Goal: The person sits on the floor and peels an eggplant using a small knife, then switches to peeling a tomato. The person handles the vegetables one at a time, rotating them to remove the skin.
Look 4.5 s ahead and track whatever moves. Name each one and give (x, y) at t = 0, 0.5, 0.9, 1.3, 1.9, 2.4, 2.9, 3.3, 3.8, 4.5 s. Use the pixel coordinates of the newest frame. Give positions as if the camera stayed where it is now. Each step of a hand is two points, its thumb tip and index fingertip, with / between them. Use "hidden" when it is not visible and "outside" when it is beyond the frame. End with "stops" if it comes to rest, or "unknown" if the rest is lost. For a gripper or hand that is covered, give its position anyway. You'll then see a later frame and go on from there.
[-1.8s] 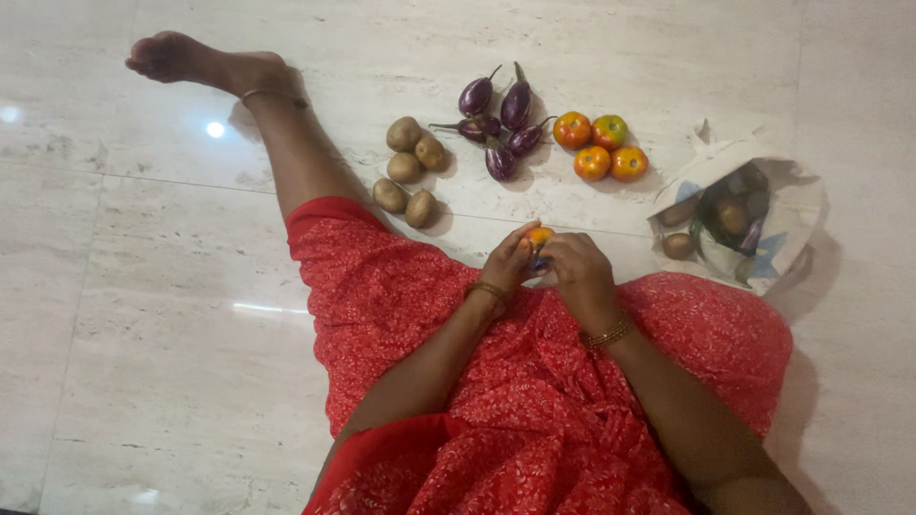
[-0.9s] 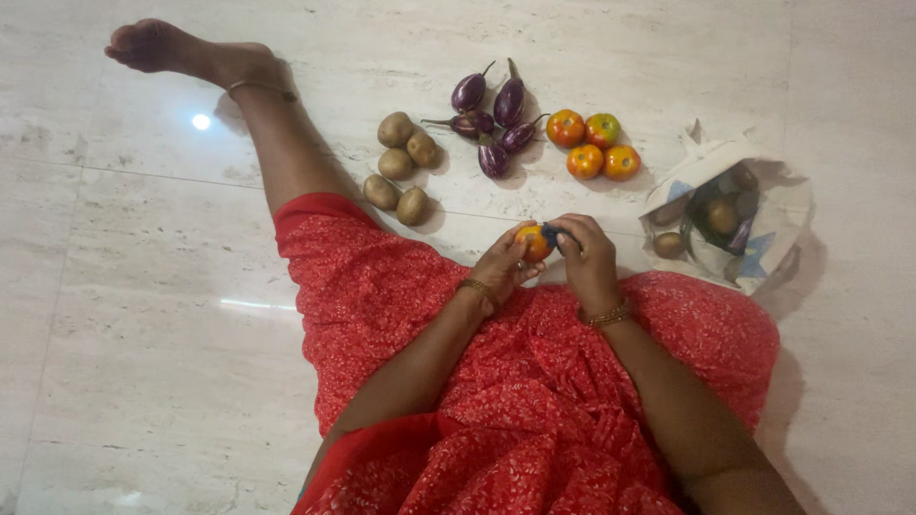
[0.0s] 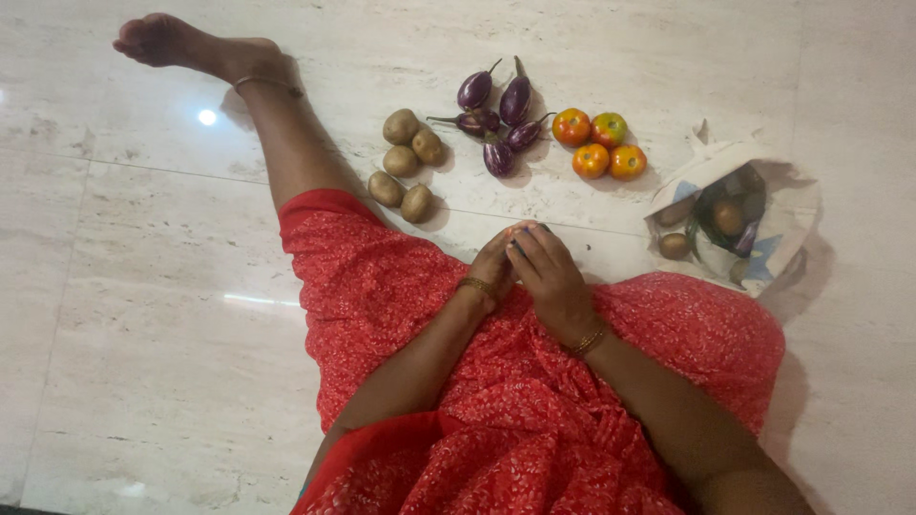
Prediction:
orange-red tomato: (521, 237) (534, 244) (533, 239) (535, 236) (532, 238) (541, 243) (543, 244) (533, 238) stops
small dark blue cloth: (524, 245) (545, 240) (551, 239) (539, 252) (537, 243) (556, 243) (574, 242) (540, 249) (545, 249) (540, 253)
left hand: (508, 226)/(531, 226) (523, 234)/(540, 226) (518, 231)/(538, 224) (518, 234)/(536, 223) (522, 232)/(537, 224) (529, 234)/(543, 225) (522, 238)/(543, 226) (533, 245)/(535, 217) stops
right hand: (526, 268)/(512, 243) (558, 244)/(548, 224) (562, 237)/(555, 227) (536, 260)/(529, 247) (543, 248)/(537, 235) (556, 239)/(551, 226) (568, 235)/(561, 226) (539, 255)/(527, 244) (540, 252)/(532, 238) (534, 260)/(529, 245)

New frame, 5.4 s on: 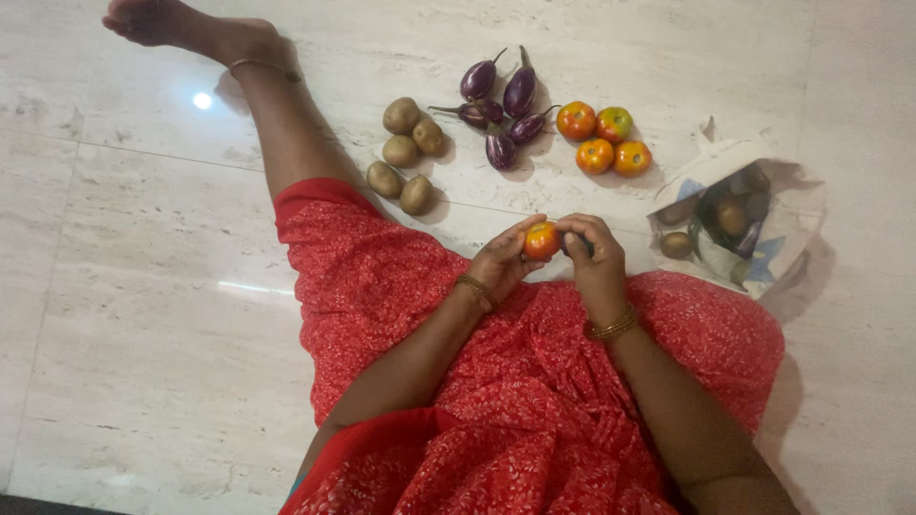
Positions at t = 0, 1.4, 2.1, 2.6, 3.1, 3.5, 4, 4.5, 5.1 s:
small dark blue cloth: (574, 243) hidden hidden (558, 233) (570, 231) (565, 233) (560, 235) stops
left hand: (522, 232)/(542, 217) (534, 239)/(536, 217) (525, 232)/(534, 218) (537, 243)/(546, 227) (538, 243)/(550, 233) (529, 240)/(539, 228) (530, 235)/(537, 228) (536, 241)/(541, 222) (539, 245)/(545, 233)
right hand: (567, 237)/(559, 226) (542, 243)/(540, 228) (554, 242)/(548, 226) (566, 231)/(559, 220) (570, 228)/(564, 216) (542, 256)/(533, 240) (547, 244)/(543, 233) (560, 234)/(555, 225) (558, 230)/(556, 224)

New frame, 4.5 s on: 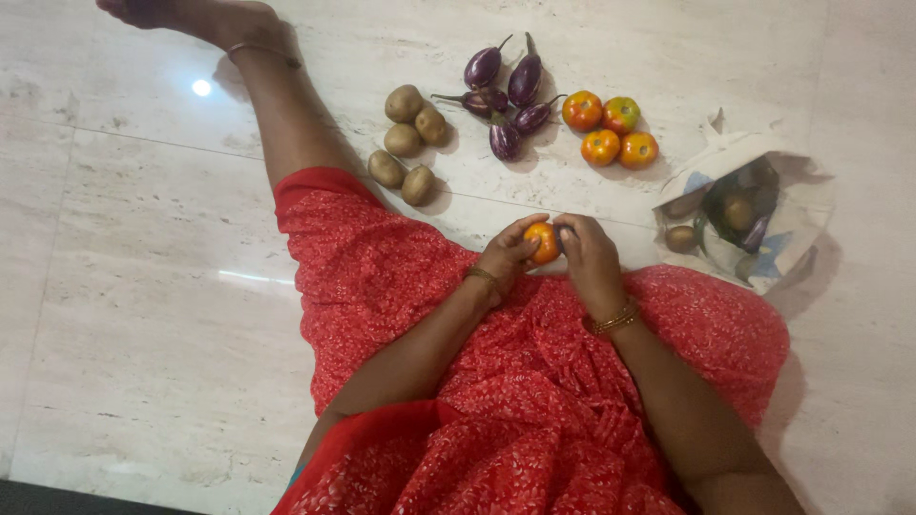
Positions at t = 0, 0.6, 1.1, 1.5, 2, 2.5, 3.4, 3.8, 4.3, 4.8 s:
orange-red tomato: (541, 242) (547, 247) (544, 243) (535, 244) (528, 240) (524, 254) (526, 243) (528, 250) (525, 254) (517, 252)
small dark blue cloth: (560, 233) (562, 232) (563, 233) hidden hidden hidden hidden (553, 246) (544, 245) (537, 249)
left hand: (540, 237)/(546, 217) (544, 241)/(549, 229) (538, 235)/(544, 231) (528, 229)/(541, 227) (516, 227)/(535, 237) (523, 227)/(537, 246) (512, 230)/(533, 244) (518, 221)/(528, 239) (520, 227)/(527, 237) (517, 220)/(530, 247)
right hand: (566, 230)/(560, 220) (563, 226)/(561, 220) (567, 233)/(563, 224) (550, 248)/(542, 233) (526, 272)/(521, 252) (542, 248)/(533, 236) (524, 269)/(522, 248) (560, 245)/(548, 230) (555, 244)/(542, 230) (539, 266)/(528, 243)

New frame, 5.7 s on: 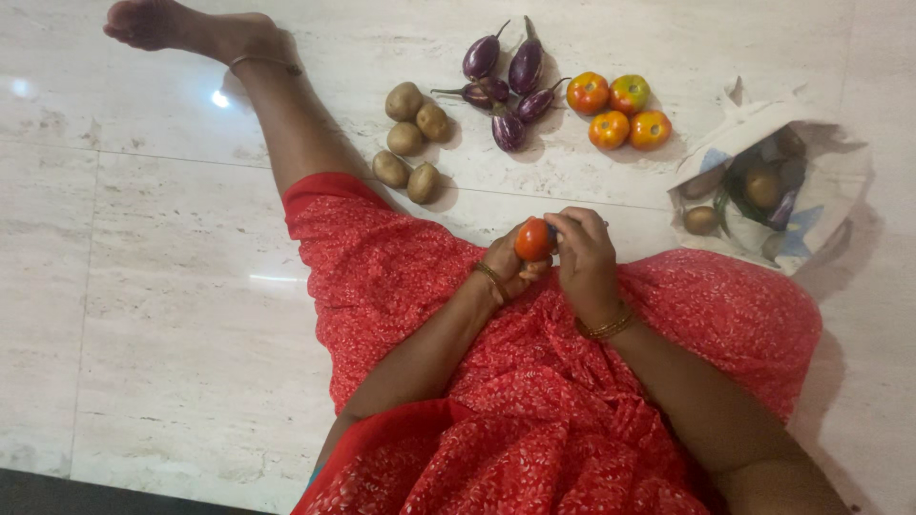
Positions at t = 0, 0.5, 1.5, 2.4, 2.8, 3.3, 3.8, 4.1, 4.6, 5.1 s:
small dark blue cloth: (552, 233) (557, 232) hidden (578, 222) (569, 228) (559, 235) (549, 241) (549, 241) (570, 229) (564, 231)
left hand: (530, 216)/(549, 233) (531, 216)/(550, 232) (523, 214)/(539, 230) (546, 231)/(550, 220) (527, 221)/(541, 220) (518, 213)/(536, 223) (514, 217)/(527, 229) (518, 216)/(536, 228) (542, 231)/(548, 219) (537, 224)/(548, 220)
right hand: (563, 237)/(550, 215) (571, 233)/(552, 217) (533, 258)/(526, 240) (577, 222)/(570, 209) (546, 242)/(541, 230) (534, 266)/(528, 246) (559, 244)/(547, 232) (556, 234)/(547, 228) (577, 235)/(570, 218) (567, 233)/(562, 221)

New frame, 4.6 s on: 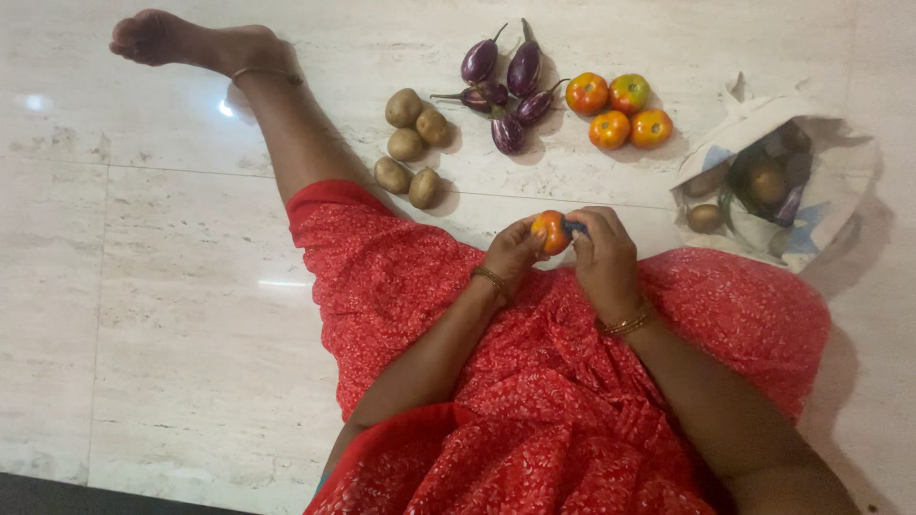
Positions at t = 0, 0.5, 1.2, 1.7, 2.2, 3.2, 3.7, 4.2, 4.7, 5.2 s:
small dark blue cloth: (572, 227) (566, 229) (558, 235) (569, 230) (546, 253) (559, 237) (566, 230) (542, 246) (552, 239) (577, 233)
left hand: (547, 230)/(553, 217) (541, 222)/(552, 218) (529, 216)/(552, 222) (532, 224)/(556, 231) (537, 232)/(557, 226) (537, 228)/(556, 232) (533, 231)/(547, 232) (525, 221)/(543, 231) stops
right hand: (580, 234)/(573, 216) (569, 232)/(564, 219) (564, 232)/(559, 222) (573, 230)/(561, 218) (537, 262)/(533, 245) (566, 237)/(558, 225) (573, 230)/(561, 221) (540, 259)/(529, 249) (554, 249)/(541, 235) (570, 235)/(561, 225)

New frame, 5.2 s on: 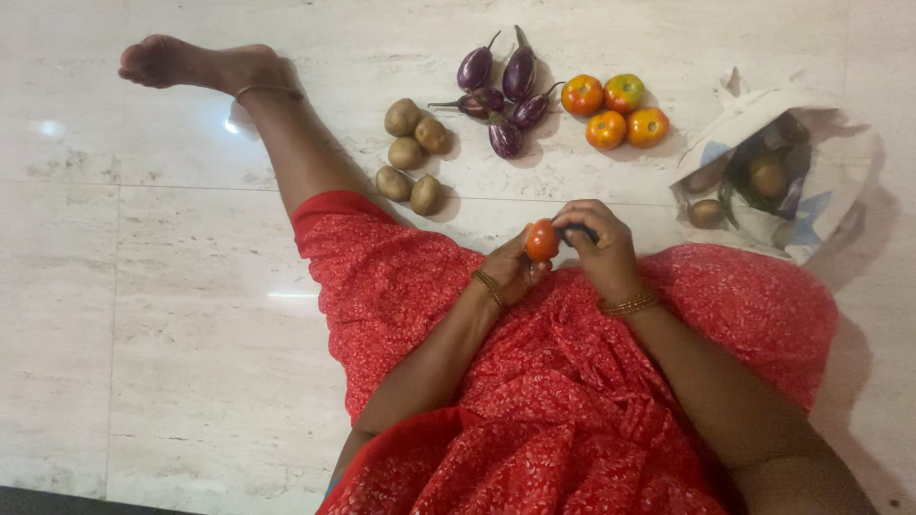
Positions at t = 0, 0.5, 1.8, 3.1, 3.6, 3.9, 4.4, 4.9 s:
orange-red tomato: (541, 240) (542, 245) (548, 242) (542, 230) (540, 229) (554, 247) (540, 241) (520, 229)
small dark blue cloth: (575, 232) (558, 235) (563, 232) (544, 244) (556, 235) (562, 229) (552, 237) hidden
left hand: (527, 220)/(550, 233) (530, 224)/(551, 234) (540, 230)/(549, 223) (539, 237)/(542, 215) (536, 231)/(535, 210) (552, 248)/(556, 225) (533, 237)/(540, 223) (509, 224)/(517, 214)
right hand: (568, 234)/(558, 225) (567, 232)/(550, 227) (572, 229)/(563, 224) (547, 255)/(537, 237) (564, 251)/(549, 237) (576, 228)/(564, 218) (567, 238)/(553, 224) (551, 265)/(537, 249)

